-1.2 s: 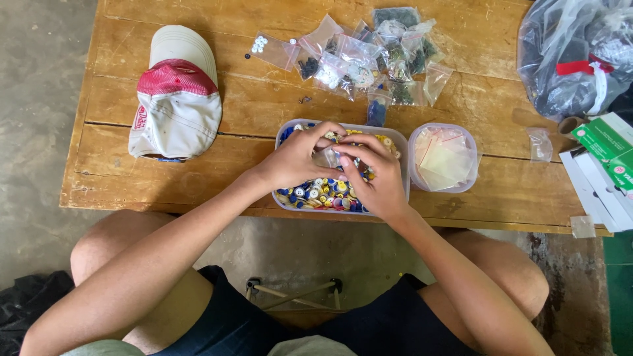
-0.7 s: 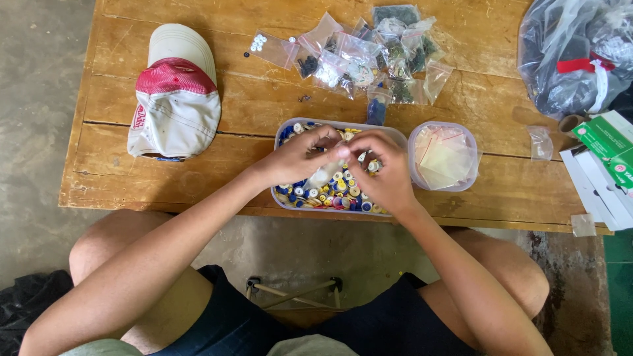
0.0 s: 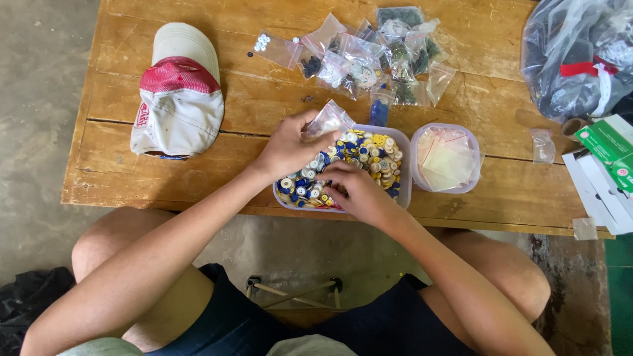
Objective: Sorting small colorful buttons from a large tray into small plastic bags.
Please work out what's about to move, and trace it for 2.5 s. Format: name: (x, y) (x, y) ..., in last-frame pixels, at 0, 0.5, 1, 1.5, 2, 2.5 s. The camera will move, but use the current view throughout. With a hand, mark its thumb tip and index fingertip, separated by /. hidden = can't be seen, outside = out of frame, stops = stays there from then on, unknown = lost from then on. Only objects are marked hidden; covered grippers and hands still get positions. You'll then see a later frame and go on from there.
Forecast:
small clear plastic bag: (329, 122) (331, 127) (326, 126) (316, 121) (328, 150) (332, 156)
small white button: hidden hidden hidden (336, 163) (351, 146) (345, 152)
left hand: (330, 135)/(330, 125) (335, 137)/(335, 136) (327, 136)/(325, 131) (335, 132)/(321, 114) (334, 164)/(332, 146) (341, 170)/(334, 151)
right hand: (326, 186)/(315, 178) (317, 196)/(314, 181) (317, 195)/(310, 185) (335, 171)/(329, 161) (355, 147)/(355, 138) (344, 156)/(347, 154)

